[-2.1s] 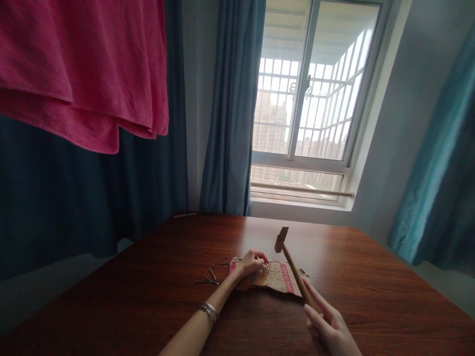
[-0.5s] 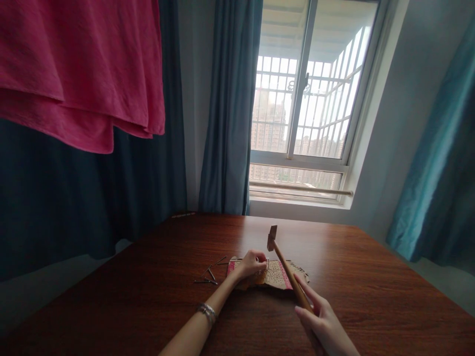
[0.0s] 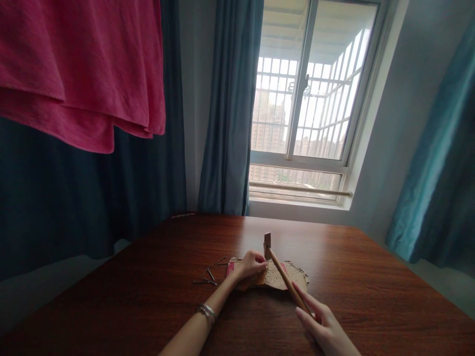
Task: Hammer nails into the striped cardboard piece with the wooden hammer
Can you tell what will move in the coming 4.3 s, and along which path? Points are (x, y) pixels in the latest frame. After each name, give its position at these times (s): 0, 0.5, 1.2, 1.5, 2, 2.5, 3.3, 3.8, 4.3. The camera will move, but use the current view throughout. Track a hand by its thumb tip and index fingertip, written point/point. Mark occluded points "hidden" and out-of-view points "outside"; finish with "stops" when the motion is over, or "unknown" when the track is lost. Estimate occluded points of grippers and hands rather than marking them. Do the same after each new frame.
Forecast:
wooden-handled hammer: (284, 277) (286, 274) (297, 276) (296, 276) (290, 276) (287, 279) (288, 276) stops
right hand: (298, 305)/(292, 284) (298, 303)/(294, 282) (308, 306)/(305, 283) (308, 306)/(303, 284) (303, 306)/(300, 286) (300, 307)/(295, 287) (301, 305)/(297, 285) (301, 303)/(297, 284) (298, 300)/(295, 280)

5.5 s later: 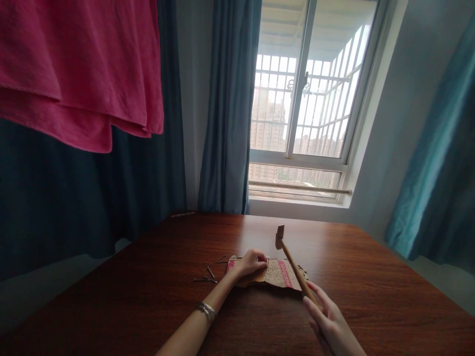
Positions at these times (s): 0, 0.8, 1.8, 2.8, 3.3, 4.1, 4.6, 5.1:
wooden-handled hammer: (296, 271) (328, 275) (327, 281) (332, 290) stops
small metal nail: (222, 262) (222, 262) (222, 262) (222, 262) (221, 262) (220, 262) (223, 257) (244, 244)
left hand: (267, 265)/(267, 265) (263, 289)/(265, 262) (264, 287)/(267, 259) (266, 286)/(269, 257) (260, 254)/(259, 245) (215, 256)/(217, 257) (221, 259)/(222, 259) (245, 243)/(246, 245)
right hand: (306, 297)/(303, 283) (339, 299)/(341, 298) (337, 306)/(340, 302) (284, 264)/(279, 264) (284, 264)/(278, 264) (284, 265)/(279, 265) (283, 265)/(279, 265) (286, 255)/(281, 253)

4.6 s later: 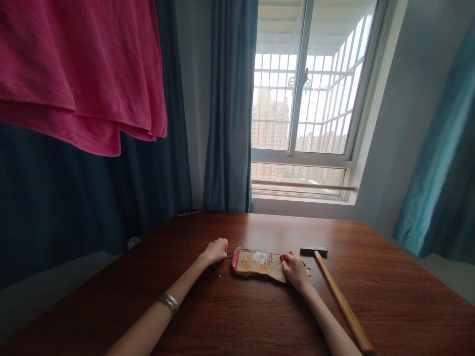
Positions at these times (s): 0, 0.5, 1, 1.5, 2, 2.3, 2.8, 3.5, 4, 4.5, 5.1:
small metal nail: (226, 253) (246, 240) (278, 245) (279, 247) (272, 252) stops
left hand: (224, 254)/(226, 255) (246, 239)/(247, 241) (278, 245)/(278, 248) (278, 246)/(279, 246) (268, 255)/(274, 240) (269, 259)/(275, 242) stops
right hand: (284, 260)/(280, 260) (286, 250)/(282, 248) (283, 247)/(280, 248) (284, 247)/(281, 247) (275, 249)/(274, 249) (274, 251)/(273, 251) (274, 253)/(273, 254) (274, 252)/(273, 253) (273, 252)/(273, 254) (287, 247)/(286, 244) (338, 299)/(346, 304)

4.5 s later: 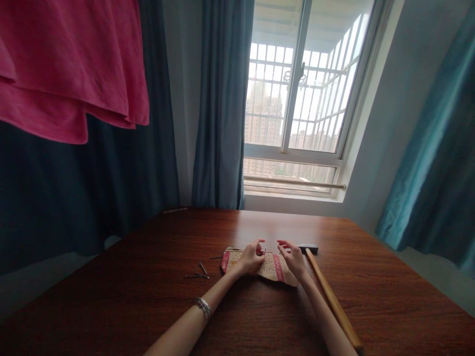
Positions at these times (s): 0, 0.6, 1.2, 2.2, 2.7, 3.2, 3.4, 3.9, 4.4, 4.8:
wooden-handled hammer: (324, 284) (322, 281) (322, 277) (292, 264) (287, 266) stops
right hand: (280, 246)/(278, 243) (328, 297)/(336, 302) (321, 288)/(328, 296) (305, 277)/(293, 263) (298, 278)/(289, 265) (297, 277)/(289, 263) (298, 278)/(289, 264) (298, 279)/(289, 265) stops

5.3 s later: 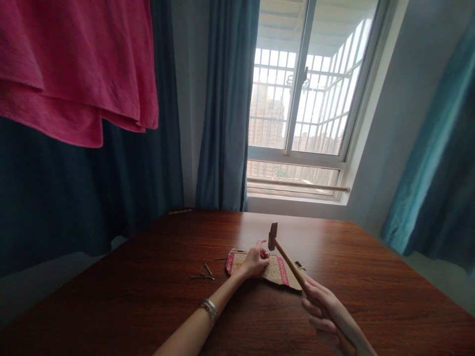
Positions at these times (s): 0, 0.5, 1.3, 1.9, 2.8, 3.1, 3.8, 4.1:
wooden-handled hammer: (294, 270) (295, 268) (292, 272) (316, 272) (331, 279) (330, 280) (331, 283) (335, 289)
left hand: (267, 261)/(270, 244) (267, 261)/(269, 243) (267, 261)/(269, 243) (258, 251)/(261, 236) (260, 257)/(262, 256) (261, 258)/(263, 256) stops
right hand: (304, 283)/(294, 268) (306, 282)/(296, 268) (305, 287)/(294, 272) (320, 290)/(317, 269) (338, 301)/(336, 281) (339, 300)/(337, 283) (337, 301)/(336, 293) (323, 288)/(324, 275)

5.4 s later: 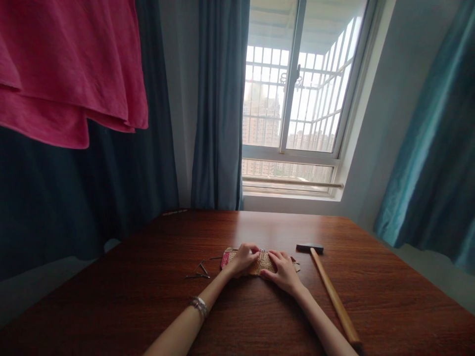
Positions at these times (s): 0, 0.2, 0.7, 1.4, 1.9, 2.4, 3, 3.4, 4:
wooden-handled hammer: (327, 283) (327, 283) (327, 283) (327, 283) (323, 274) (289, 261) (281, 264) (278, 268) (279, 268)
right hand: (264, 271)/(266, 254) (265, 272)/(267, 254) (265, 272)/(267, 254) (333, 291)/(340, 295) (332, 290)/(331, 296) (307, 278)/(300, 267) (294, 277)/(288, 266) (292, 282)/(286, 271) (291, 282)/(286, 271)

